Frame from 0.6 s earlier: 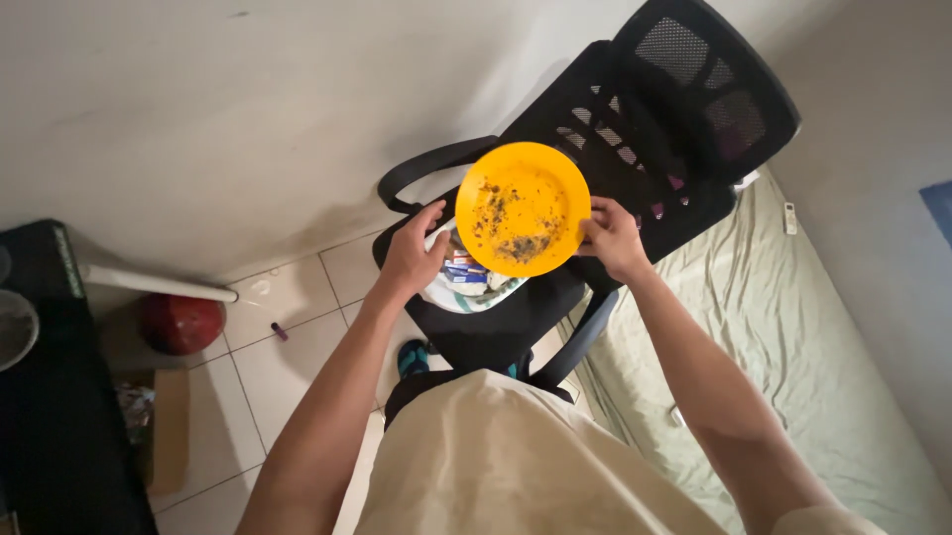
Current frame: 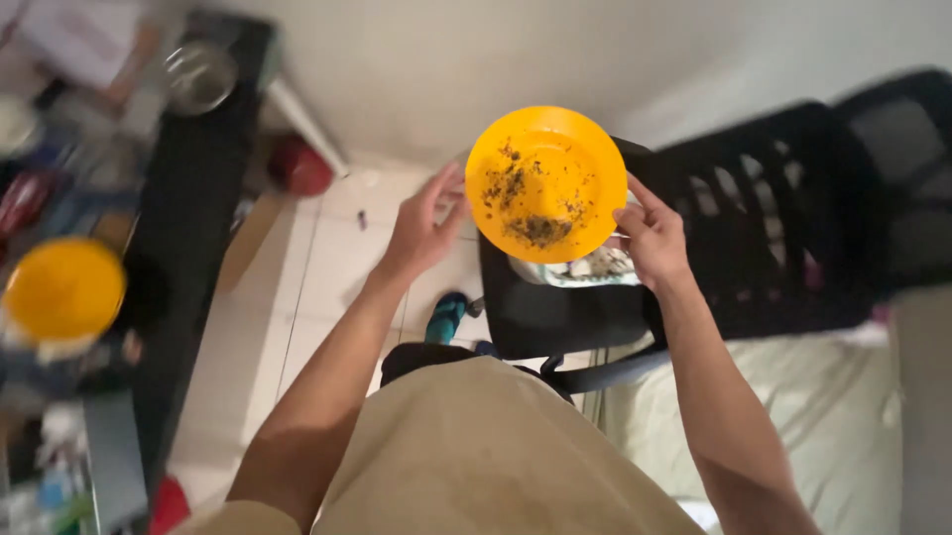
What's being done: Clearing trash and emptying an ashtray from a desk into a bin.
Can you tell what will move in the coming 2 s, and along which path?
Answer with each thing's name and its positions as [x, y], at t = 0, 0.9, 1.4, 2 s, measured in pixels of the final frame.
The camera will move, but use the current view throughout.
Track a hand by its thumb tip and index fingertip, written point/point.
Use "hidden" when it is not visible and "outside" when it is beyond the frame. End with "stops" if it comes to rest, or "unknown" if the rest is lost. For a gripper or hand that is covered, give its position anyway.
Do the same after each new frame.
yellow plate with ash residue: [546, 184] [51, 451] outside outside
left hand: [471, 201]/[457, 163] outside outside outside
right hand: [618, 211]/[621, 176] [149, 380]/[122, 343] outside outside

